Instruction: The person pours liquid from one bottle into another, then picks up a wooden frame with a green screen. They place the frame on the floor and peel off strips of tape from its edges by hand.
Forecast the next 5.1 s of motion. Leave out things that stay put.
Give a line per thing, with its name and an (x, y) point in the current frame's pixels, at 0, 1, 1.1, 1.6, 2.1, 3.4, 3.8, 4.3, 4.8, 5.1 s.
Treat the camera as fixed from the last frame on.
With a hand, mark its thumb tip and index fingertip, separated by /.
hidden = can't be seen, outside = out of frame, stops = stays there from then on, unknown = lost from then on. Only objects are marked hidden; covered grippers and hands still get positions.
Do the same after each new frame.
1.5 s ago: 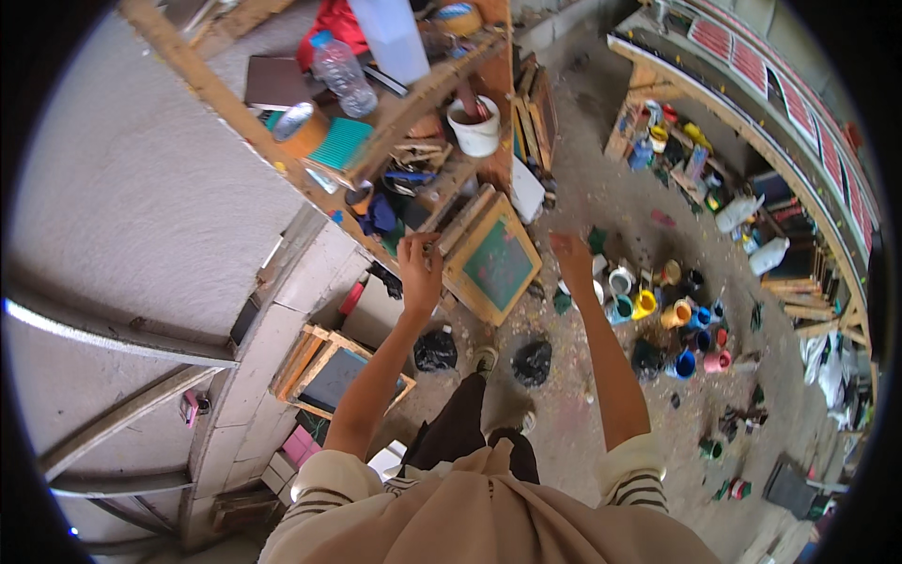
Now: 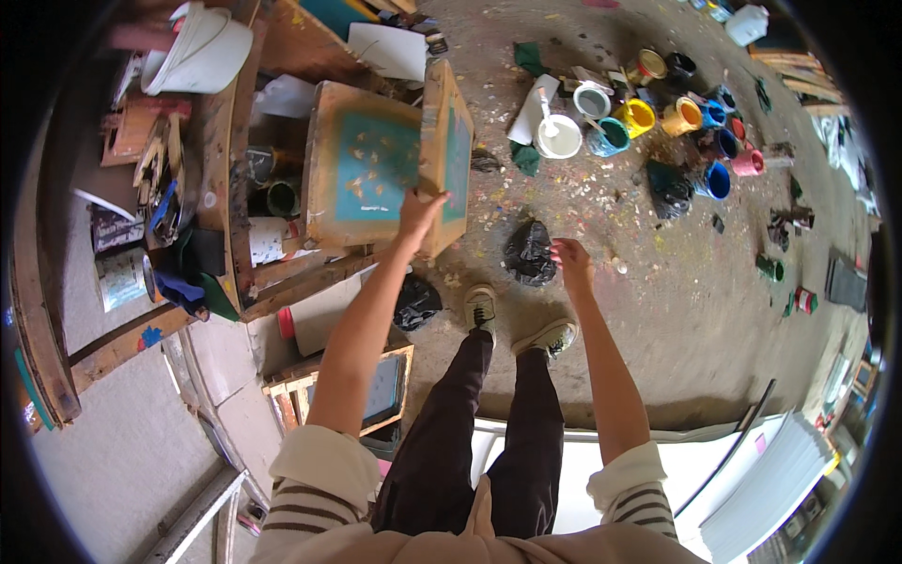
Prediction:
wooden frame with green screen: (450, 158) (570, 201) (571, 198) (558, 204) (728, 284) (848, 434) (858, 411) hidden hidden hidden
small clear plastic bottle with white cap: (620, 266) (620, 266) (620, 266) (643, 279) (792, 420) (831, 480) hidden hidden hidden hidden
left hand: (449, 194)/(419, 187) (590, 259)/(568, 244) (592, 255)/(569, 241) (581, 259)/(551, 244) (743, 381)/(709, 329) unknown
right hand: (558, 246)/(552, 240) (606, 273)/(615, 256) (610, 271)/(618, 257) (631, 283)/(648, 268) (777, 418)/(806, 404) unknown

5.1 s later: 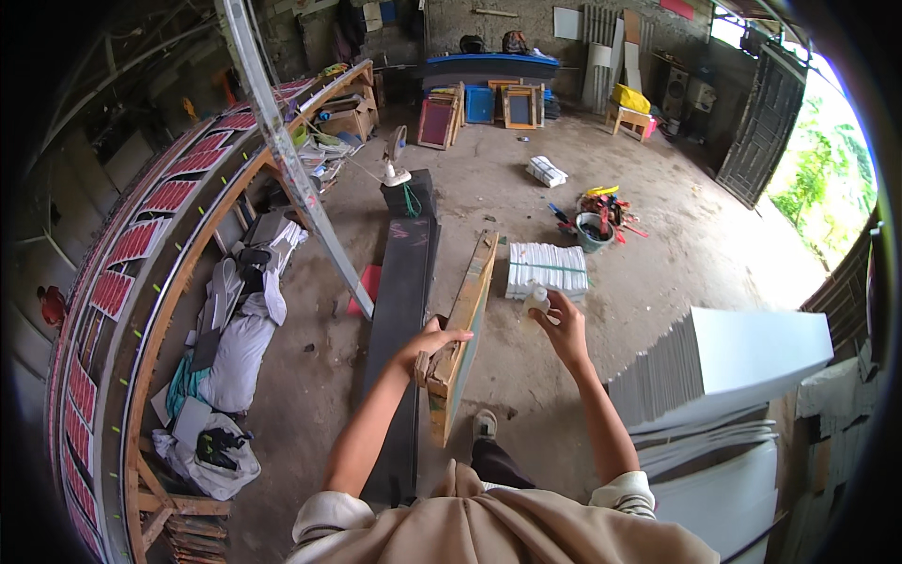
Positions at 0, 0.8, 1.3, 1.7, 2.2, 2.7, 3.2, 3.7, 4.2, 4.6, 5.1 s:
wooden frame with green screen: (462, 333) (460, 137) (500, 102) (533, 89) (579, 103) (591, 134) (577, 142) (563, 169) (556, 196) (555, 202) (556, 187)
small clear plastic bottle with white cap: (534, 302) (497, 133) (529, 107) (558, 96) (591, 117) (585, 139) (551, 136) (529, 169) (528, 192) (539, 191) (548, 212)
left hand: (473, 332)/(454, 325) (470, 136)/(461, 143) (500, 99)/(496, 107) (532, 85)/(533, 94) (572, 99)/(578, 107) (584, 126)/(592, 136) (572, 134)/(579, 146) (554, 157)/(562, 167) (545, 180)/(552, 188) (543, 186)/(554, 190) (553, 201)/(569, 204)
right hand: (532, 312)/(541, 294) (497, 134)/(502, 126) (528, 107)/(534, 104) (557, 97)/(564, 96) (591, 117)/(600, 118) (584, 138)/(590, 140) (550, 135)/(554, 135) (528, 166)/(528, 168) (525, 189)/(526, 192) (536, 189)/(538, 191) (545, 209)/(547, 212)

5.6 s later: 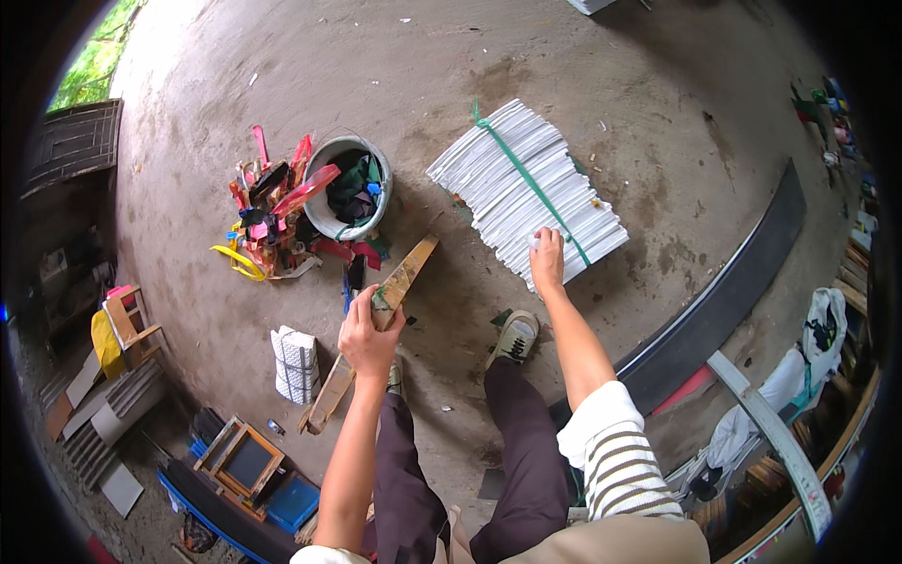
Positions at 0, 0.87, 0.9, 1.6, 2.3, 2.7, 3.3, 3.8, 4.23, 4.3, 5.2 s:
wooden frame with green screen: (369, 324) (409, 306) (406, 306) (414, 333) (424, 336) (443, 303) (466, 284) (482, 265) (476, 271) stops
small clear plastic bottle with white cap: (537, 243) (543, 253) (543, 253) (543, 253) (543, 253) (543, 253) (543, 231) (564, 242) (465, 313) (440, 323) (272, 307)
left hand: (395, 307)/(374, 286) (380, 358)/(375, 341) (374, 355)/(373, 340) (398, 385)/(402, 362) (368, 260)/(370, 251) (404, 217)/(402, 216) (446, 196)/(440, 181) (482, 203)/(480, 158) (419, 316)/(450, 278) (404, 334)/(433, 300) (269, 329)/(260, 307)
right hand: (531, 249)/(537, 235) (406, 340)/(425, 316) (399, 345)/(418, 321) (390, 403)/(428, 380) (425, 391)/(437, 349) (487, 299)/(502, 278) (539, 238)/(542, 224) (557, 249)/(568, 234) (448, 325)/(473, 319) (425, 337)/(451, 333) (346, 386)/(356, 377)

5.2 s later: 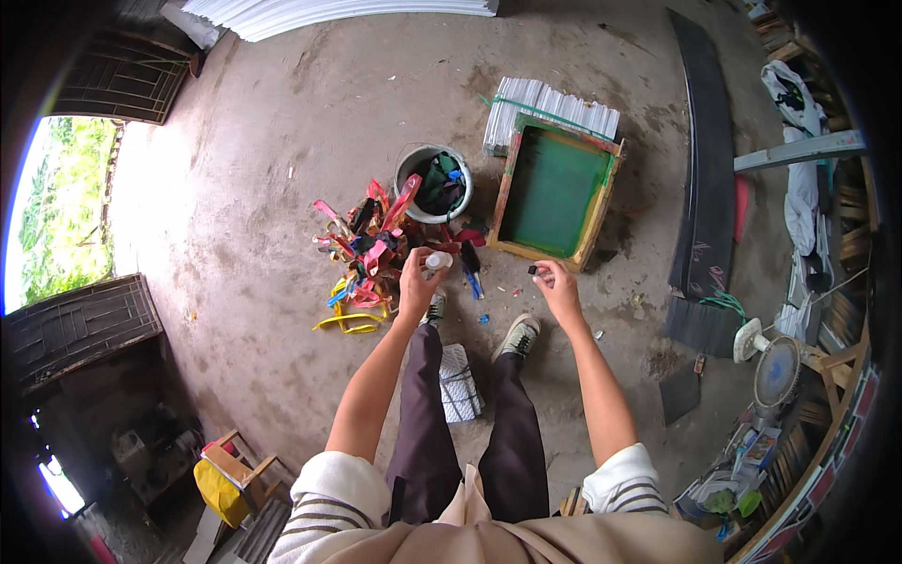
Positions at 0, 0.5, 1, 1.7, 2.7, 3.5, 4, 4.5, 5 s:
small clear plastic bottle with white cap: (435, 264) (422, 286) (439, 270) (442, 240) (447, 255) stops
left hand: (446, 270)/(432, 252) (426, 290)/(416, 273) (442, 274)/(437, 260) (451, 238)/(443, 228) (510, 254)/(521, 242) (522, 260)/(521, 249) (569, 265)/(562, 260) stops
right hand: (534, 279)/(538, 264) (520, 294)/(524, 284) (489, 273)/(490, 266) (513, 231)/(514, 228) (577, 276)/(581, 265) stops

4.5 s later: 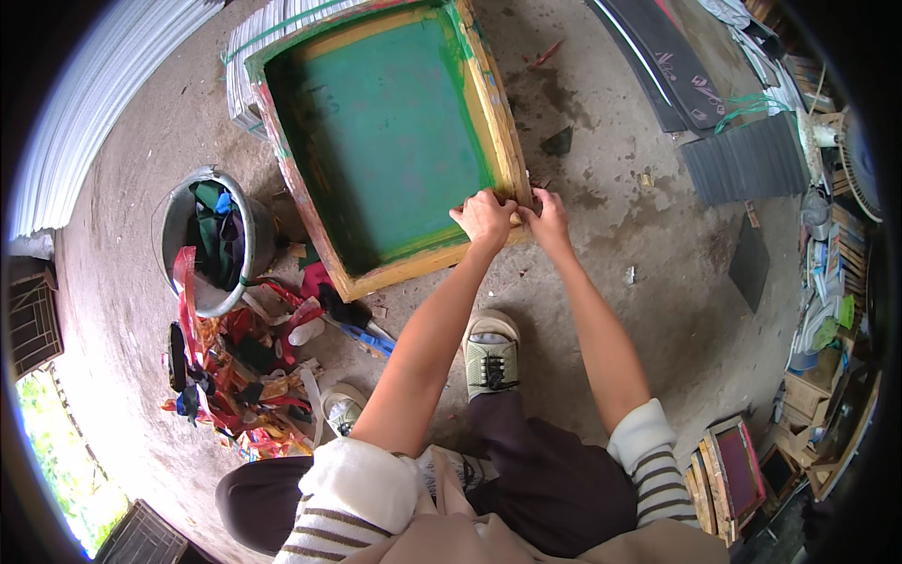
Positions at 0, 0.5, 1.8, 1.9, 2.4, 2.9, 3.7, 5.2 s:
left hand: (510, 205)/(498, 205) (502, 207)/(503, 194) (510, 218)/(512, 191) (509, 209)/(503, 190) (515, 204)/(501, 200) (506, 202)/(495, 202) (502, 218)/(512, 205) (495, 240)/(496, 232)
right hand: (518, 207)/(532, 188) (524, 218)/(532, 196) (523, 223)/(535, 197) (524, 223)/(536, 196) (523, 223)/(536, 198) (523, 220)/(537, 199) (522, 223)/(535, 201) (505, 226)/(522, 204)

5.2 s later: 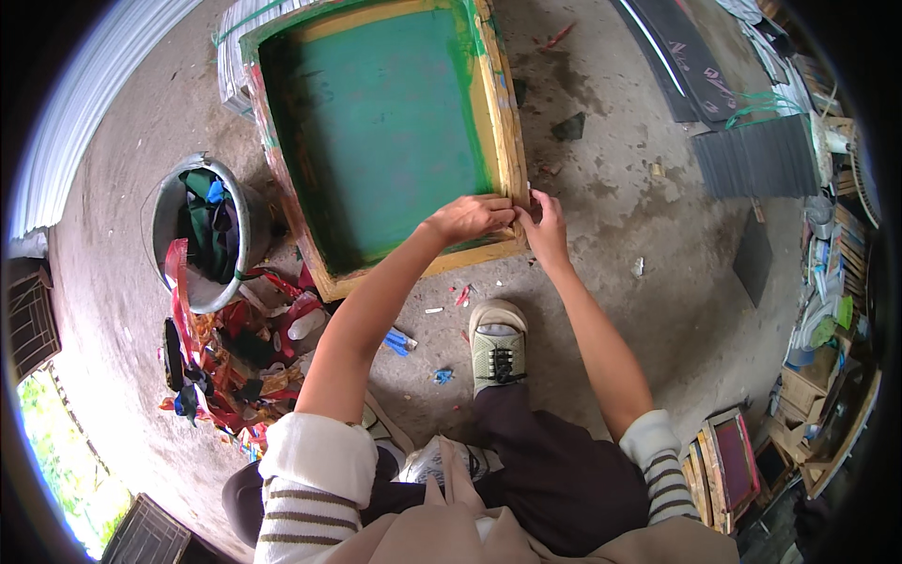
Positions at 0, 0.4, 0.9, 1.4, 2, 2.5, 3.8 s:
strip of green-stained brown tape: hidden hidden (518, 206) (515, 202) (511, 203) (515, 206) (489, 211)
left hand: (504, 226)/(506, 218) (507, 218)/(512, 211) (509, 204)/(514, 199) (515, 205)/(527, 194) (489, 197)/(490, 192) (473, 217)/(469, 178) (451, 217)/(434, 184)
right hand: (515, 212)/(532, 189) (517, 215)/(535, 186) (539, 200)/(554, 176) (529, 208)/(553, 176) (528, 208)/(548, 181) (500, 212)/(530, 200) (514, 191)/(523, 211)

